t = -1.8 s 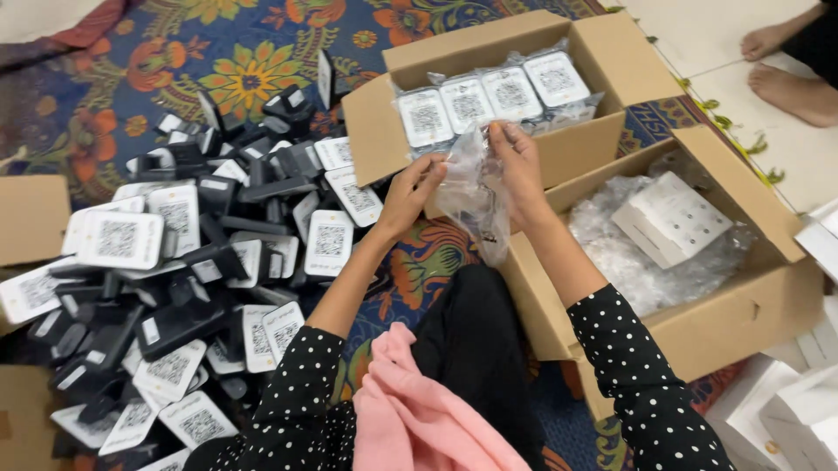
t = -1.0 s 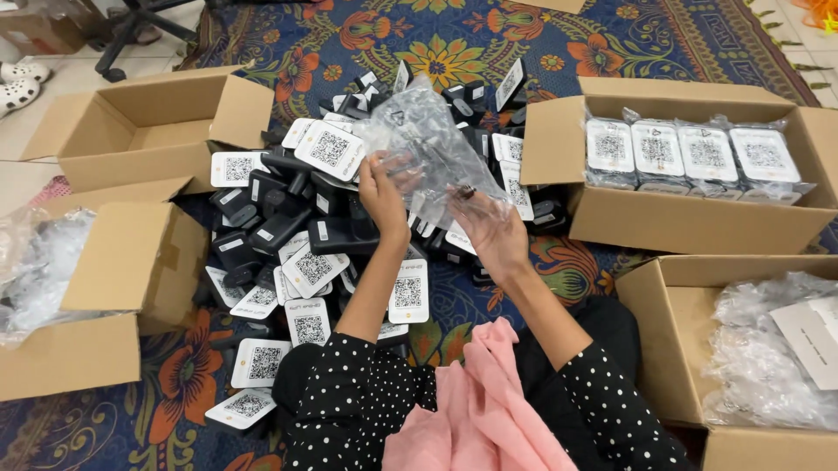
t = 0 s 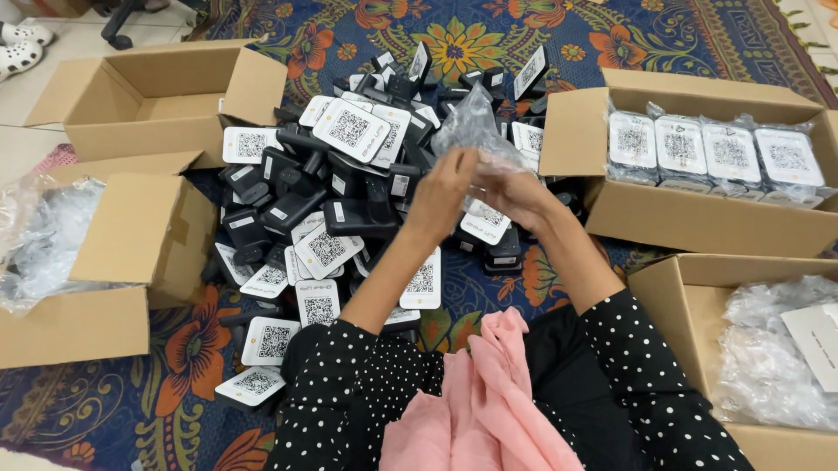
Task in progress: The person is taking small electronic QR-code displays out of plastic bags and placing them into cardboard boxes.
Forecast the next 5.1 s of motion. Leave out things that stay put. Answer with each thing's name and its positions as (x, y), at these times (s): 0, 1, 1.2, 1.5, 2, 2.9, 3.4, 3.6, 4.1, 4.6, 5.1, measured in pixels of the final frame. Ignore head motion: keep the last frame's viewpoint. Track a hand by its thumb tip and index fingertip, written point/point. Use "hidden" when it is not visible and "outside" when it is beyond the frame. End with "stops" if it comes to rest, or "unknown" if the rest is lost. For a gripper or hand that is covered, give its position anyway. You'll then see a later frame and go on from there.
clear plastic bag: (471, 135) (437, 160) (457, 142) (479, 165) (464, 142) (482, 172) (505, 191) (528, 185) (548, 200) (642, 176) (634, 164)
black and white QR-code display: (422, 279) (459, 261) (525, 209) (561, 148) (516, 168) (480, 185) (497, 209) (523, 198) (544, 199) (643, 174) (635, 164)
left hand: (456, 178)/(470, 154) (416, 152)/(429, 143) (431, 128)/(458, 112) (475, 119)/(516, 102) (483, 162)/(508, 131) (474, 146)/(475, 131) (518, 139)/(503, 98) (509, 157)/(501, 137) (528, 150)/(544, 165) (626, 161)/(620, 157) (617, 157)/(611, 152)
right hand: (486, 154)/(469, 146) (480, 252)/(483, 249) (561, 211)/(550, 208) (610, 168)/(590, 173) (539, 173)/(529, 168) (511, 146)/(517, 131) (512, 144)/(509, 149) (548, 119)/(541, 113) (586, 148)/(565, 149) (664, 166)/(649, 173) (655, 158)/(647, 164)

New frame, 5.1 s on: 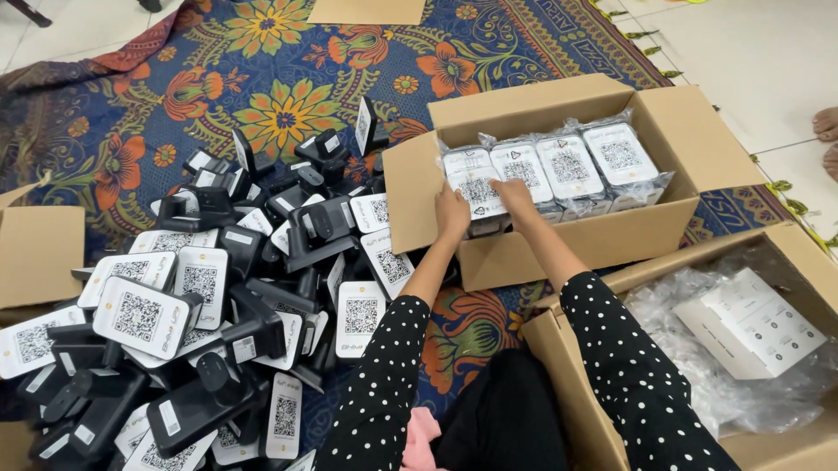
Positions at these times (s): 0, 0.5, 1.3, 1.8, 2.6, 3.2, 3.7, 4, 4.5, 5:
clear plastic bag: (477, 191) (474, 210) (465, 192) stops
black and white QR-code display: (477, 191) (474, 210) (465, 191) stops
clear plastic bag: hidden hidden hidden (587, 364) (406, 320) (254, 384) (290, 364) (275, 370) (276, 386) (275, 401)
black and white QR-code display: (360, 318) (360, 318) (360, 318) (360, 318) (360, 318) (360, 318) (360, 318) (354, 295) (358, 277) (335, 303)
left hand: (458, 190)/(452, 186) (459, 217)/(455, 190) (538, 235)/(539, 215) (570, 306)/(575, 287) (359, 311)/(331, 290) (321, 364)/(301, 351) (264, 390)/(273, 360) (245, 379)/(252, 352) (241, 399)/(257, 370) (240, 378)/(258, 339)
right hand: (490, 182)/(488, 187) (489, 198)/(504, 182) (542, 236)/(549, 215) (570, 339)/(584, 306) (444, 252)/(448, 263) (319, 369)/(309, 364) (370, 292)/(362, 282) (357, 321)/(373, 317) (357, 285)/(384, 272) (348, 289)/(364, 272)

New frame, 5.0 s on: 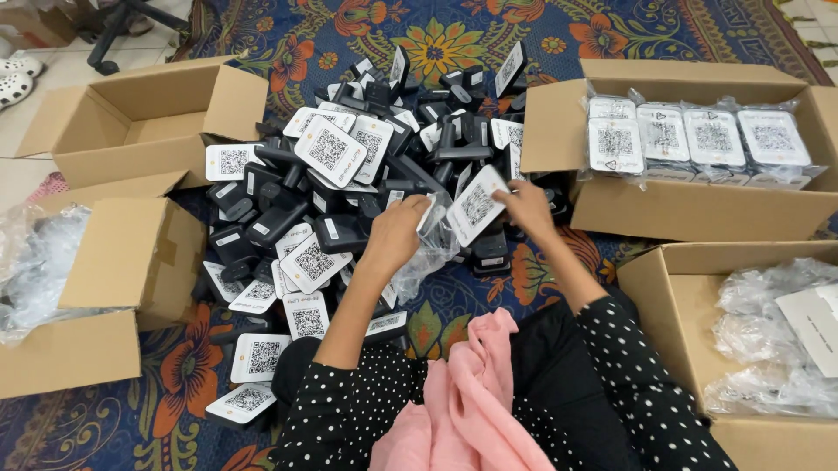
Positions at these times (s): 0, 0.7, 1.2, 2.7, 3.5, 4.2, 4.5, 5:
clear plastic bag: (427, 255) (428, 235) (422, 235) (446, 245) (649, 199) (668, 170) (672, 166) (673, 160)
black and white QR-code display: (477, 205) (472, 201) (460, 239) (440, 244) (650, 197) (668, 170) (672, 166) (673, 159)
left hand: (407, 227)/(429, 202) (426, 179)/(444, 142) (458, 224)/(482, 179) (436, 187)/(436, 170) (624, 182)/(605, 170) (671, 173)/(667, 153) (667, 185)/(670, 158) (654, 216)/(665, 181)
right hand: (494, 195)/(506, 189) (496, 232)/(483, 208) (467, 227)/(473, 222) (465, 199)/(462, 164) (669, 182)/(659, 181) (688, 155)/(687, 163) (708, 146)/(724, 131) (680, 184)/(689, 164)

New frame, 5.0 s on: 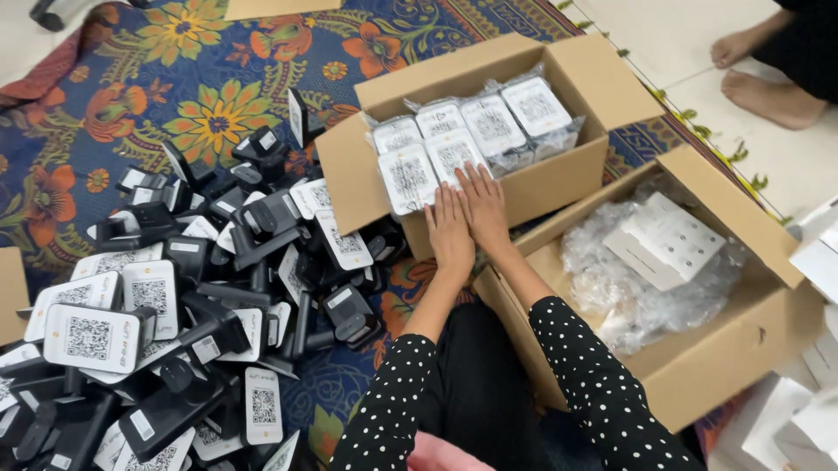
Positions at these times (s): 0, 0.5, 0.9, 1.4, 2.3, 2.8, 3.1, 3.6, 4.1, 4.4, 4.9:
clear plastic bag: hidden hidden (548, 290) (413, 298) (236, 373) (241, 357) (249, 369) (258, 352) (261, 354) (256, 370) (262, 381)
black and white QR-code display: (348, 310) (348, 310) (348, 310) (348, 310) (348, 310) hidden hidden hidden hidden (332, 334) (338, 385)
left hand: (461, 223)/(453, 188) (532, 281)/(534, 254) (542, 292)/(535, 273) (396, 293)/(407, 277) (184, 388)/(212, 389) (172, 395)/(203, 393) (156, 389)/(190, 401) (280, 399)/(272, 366) (222, 378)/(233, 362) (207, 405)/(225, 376) (254, 401)/(259, 372)
right hand: (460, 192)/(459, 170) (550, 284)/(566, 266) (538, 292)/(537, 289) (425, 274)/(410, 281) (301, 356)/(287, 382) (282, 360)/(256, 357) (282, 321)/(230, 336) (283, 308)/(270, 317) (318, 424)/(271, 394) (337, 345)/(320, 314) (326, 394)/(336, 354)

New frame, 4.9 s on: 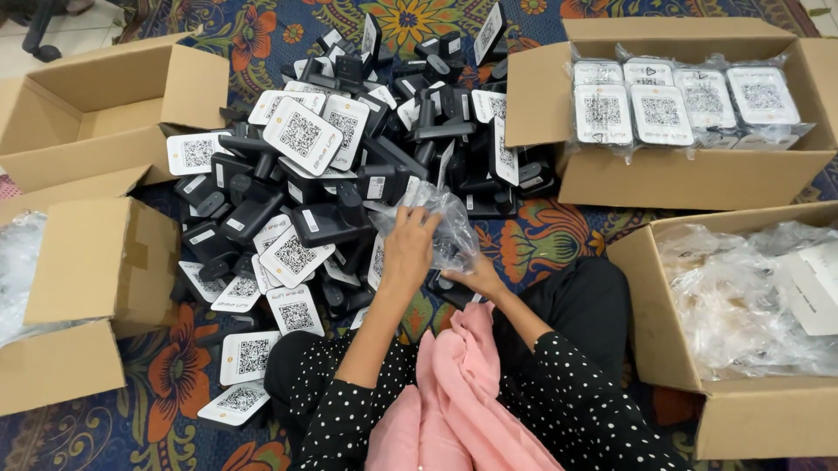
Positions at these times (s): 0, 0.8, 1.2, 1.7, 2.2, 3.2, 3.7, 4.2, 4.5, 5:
clear plastic bag: (439, 225) (428, 227) (435, 221) (438, 218) (400, 181) (429, 216) (448, 229) (476, 208) (507, 190) (684, 143)
black and white QR-code display: (454, 277) (463, 269) (506, 235) (510, 203) (472, 220) (426, 223) (446, 240) (469, 221) (501, 187) (685, 142)
left hand: (425, 239)/(440, 216) (410, 215)/(415, 196) (409, 191)/(427, 174) (430, 183)/(479, 157) (433, 205)/(475, 167) (413, 207)/(405, 158) (459, 211)/(449, 171) (459, 191)/(466, 176) (481, 157)/(498, 166) (666, 118)/(662, 121)
right hand: (447, 277)/(463, 251) (466, 274)/(466, 279) (535, 245)/(522, 239) (552, 205)/(530, 182) (485, 221)/(481, 203) (435, 195)/(433, 168) (455, 203)/(449, 172) (485, 158)/(481, 143) (540, 166)/(524, 159) (721, 121)/(706, 113)

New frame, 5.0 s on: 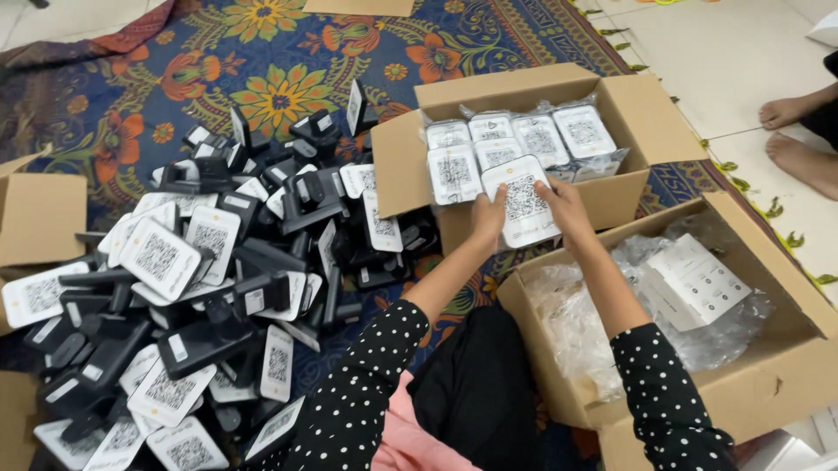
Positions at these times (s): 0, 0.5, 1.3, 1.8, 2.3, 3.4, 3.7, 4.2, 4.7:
clear plastic bag: (521, 201) (558, 165) (543, 157) stops
black and white QR-code display: (521, 200) (558, 163) (543, 157) stops
clear plastic bag: hidden hidden hidden (566, 278) (532, 280) (276, 324) (281, 320) (276, 335) (288, 308)
black and white QR-code display: hidden hidden hidden hidden hidden hidden (338, 313) (346, 301) (409, 273)
left hand: (501, 182)/(502, 183) (549, 172)/(539, 157) (540, 183)/(538, 161) (539, 252)/(550, 233) (508, 281)/(517, 256) (241, 297)/(246, 287) (256, 319)/(266, 307) (250, 324)/(265, 304) (265, 282)/(283, 262)
right hand: (538, 182)/(528, 175) (563, 150)/(559, 155) (559, 157)/(553, 149) (553, 256)/(557, 235) (534, 269)/(527, 240) (330, 307)/(317, 310) (340, 292)/(325, 287) (338, 291)/(356, 261) (430, 302)/(414, 268)

